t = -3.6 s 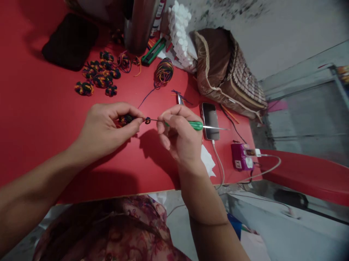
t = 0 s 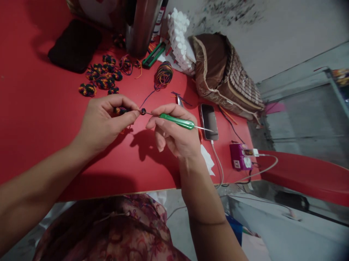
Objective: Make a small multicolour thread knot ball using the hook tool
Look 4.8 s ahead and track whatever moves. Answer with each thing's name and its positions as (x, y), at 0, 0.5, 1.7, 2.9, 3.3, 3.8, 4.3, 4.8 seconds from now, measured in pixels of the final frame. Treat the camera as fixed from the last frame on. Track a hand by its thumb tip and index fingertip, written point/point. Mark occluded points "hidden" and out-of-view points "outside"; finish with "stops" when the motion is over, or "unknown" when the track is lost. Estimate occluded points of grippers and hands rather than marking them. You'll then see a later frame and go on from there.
green-handled crochet hook: (178, 121) (188, 126) (186, 119) (185, 118) (185, 119) (189, 126) (189, 130) (188, 134)
multicolour thread knot piece: (127, 112) (132, 121) (134, 117) stops
left hand: (142, 113)/(138, 114) (143, 126)/(144, 128) (148, 121)/(147, 123) (150, 122)/(147, 123) (149, 122)/(146, 123) (148, 121)/(145, 122) stops
right hand: (153, 117)/(154, 114) (172, 105)/(157, 121) (189, 96)/(162, 117) (182, 95)/(157, 104) (185, 95)/(158, 111) (179, 101)/(161, 119) (177, 106)/(160, 121) (173, 116)/(157, 123)

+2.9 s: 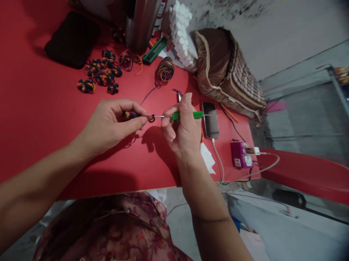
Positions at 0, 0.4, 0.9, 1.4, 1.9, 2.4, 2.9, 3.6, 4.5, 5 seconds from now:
green-handled crochet hook: (187, 115) (187, 116) (192, 124) (191, 128) (191, 132) (186, 134) (181, 137) (174, 133) (210, 113) (209, 117)
multicolour thread knot piece: (134, 115) (133, 115) (133, 114) (133, 115) (134, 114) (134, 114) (133, 115) (141, 117) (175, 99) (170, 107)
left hand: (151, 120)/(147, 120) (150, 120)/(147, 121) (149, 118)/(146, 120) (150, 119)/(147, 119) (149, 117)/(147, 117) (154, 117)/(148, 115) (150, 117)/(149, 115) (148, 111)/(150, 109) (155, 123)/(157, 122) (130, 88)/(131, 91)
right hand: (184, 92)/(158, 101) (187, 92)/(159, 109) (181, 98)/(162, 117) (179, 103)/(161, 118) (175, 113)/(158, 121) (166, 118)/(152, 120) (154, 123)/(145, 126) (151, 118)/(146, 105) (202, 104)/(189, 86) (194, 107)/(182, 93)

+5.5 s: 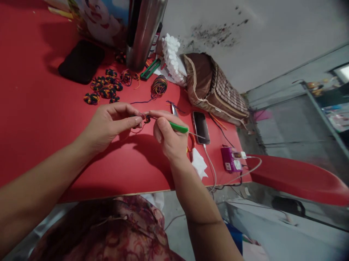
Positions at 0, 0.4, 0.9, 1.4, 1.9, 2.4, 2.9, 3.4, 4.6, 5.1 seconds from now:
green-handled crochet hook: (177, 127) (171, 129) (171, 129) (171, 128) (173, 128) (177, 130) (173, 134) (173, 132) (181, 128) (176, 132)
multicolour thread knot piece: (146, 118) (142, 122) (140, 122) (134, 120) (134, 119) (140, 130) (137, 125) (137, 130) (150, 136) (141, 142)
left hand: (145, 122)/(141, 120) (147, 126)/(141, 123) (146, 129)/(143, 122) (149, 127)/(139, 123) (148, 125)/(143, 118) (146, 123)/(138, 127) (144, 113)/(138, 118) (139, 103)/(135, 110) (144, 113)/(136, 119) (145, 113)/(153, 109)
right hand: (156, 117)/(146, 113) (151, 121)/(142, 117) (151, 120)/(143, 115) (153, 118)/(143, 114) (152, 121)/(145, 117) (155, 123)/(148, 120) (152, 125)/(145, 118) (154, 129)/(148, 125) (174, 123)/(166, 125) (163, 133)/(155, 132)

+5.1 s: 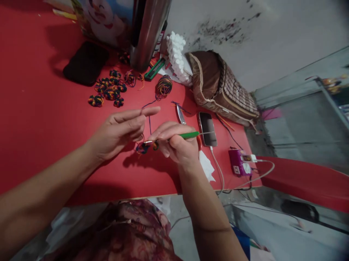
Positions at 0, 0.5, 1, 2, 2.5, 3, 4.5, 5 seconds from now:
green-handled crochet hook: (184, 136) (184, 131) (177, 135) (171, 143) (173, 146) (177, 144) (178, 145) (174, 143)
multicolour thread knot piece: (147, 146) (150, 134) (140, 131) (138, 132) (142, 127) (144, 127) stops
left hand: (151, 116)/(159, 111) (143, 116)/(141, 124) (151, 125)/(148, 109) (147, 122)/(144, 101) (146, 114)/(139, 112) (139, 101)/(141, 110) (152, 122)/(146, 114) (150, 122)/(148, 112)
right hand: (170, 137)/(161, 136) (169, 126)/(161, 127) (156, 127)/(150, 121) (150, 132)/(142, 124) (150, 134)/(143, 125) (156, 133)/(148, 126) (157, 134)/(149, 124) (154, 131)/(145, 122)

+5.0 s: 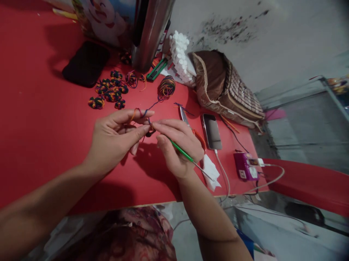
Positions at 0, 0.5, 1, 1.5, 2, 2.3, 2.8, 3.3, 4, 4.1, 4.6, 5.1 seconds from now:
green-handled crochet hook: (181, 150) (177, 148) (171, 156) (168, 148) (170, 146) (167, 145) (168, 144) (171, 147) (176, 147) (176, 147) (171, 150) (182, 145)
left hand: (154, 126)/(151, 116) (152, 124)/(151, 112) (154, 122)/(149, 107) (153, 125)/(150, 108) (151, 127)/(150, 109) (151, 124)/(149, 107) (151, 123)/(147, 109) (152, 123)/(149, 106) (154, 114)/(143, 116) (151, 114)/(142, 116) (151, 115)/(140, 118) (151, 114)/(147, 115)
right hand: (158, 136)/(149, 127) (158, 135)/(154, 131) (150, 140)/(145, 131) (152, 136)/(154, 124) (153, 137)/(149, 129) (151, 134)/(149, 127) (150, 136)/(151, 125) (155, 138)/(153, 127) (160, 140)/(155, 129) (159, 139)/(155, 127) (150, 141)/(151, 130) (164, 138)/(160, 126)

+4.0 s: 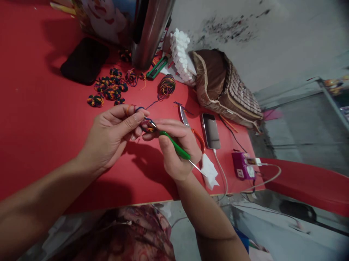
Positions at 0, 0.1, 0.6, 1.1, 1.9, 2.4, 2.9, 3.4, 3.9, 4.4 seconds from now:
green-handled crochet hook: (176, 146) (176, 146) (171, 149) (182, 144) (181, 146) (182, 146) (180, 150) (180, 150) (178, 155) (177, 154)
multicolour thread knot piece: (148, 126) (149, 125) (147, 128) (153, 127) (151, 129) (151, 129) (147, 131) (145, 132) stops
left hand: (154, 113)/(143, 115) (152, 112)/(142, 115) (152, 113)/(141, 117) (152, 113)/(147, 113) (154, 115)/(148, 110) (154, 124)/(151, 105) (147, 124)/(151, 106) (147, 125)/(155, 113) (151, 128)/(160, 116) (149, 126)/(157, 118)
right hand: (160, 138)/(155, 127) (159, 138)/(156, 126) (150, 140)/(151, 128) (164, 137)/(161, 125) (160, 138)/(156, 127) (161, 138)/(157, 126) (157, 142)/(155, 129) (157, 140)/(154, 132) (152, 140)/(152, 140) (154, 140)/(146, 133)

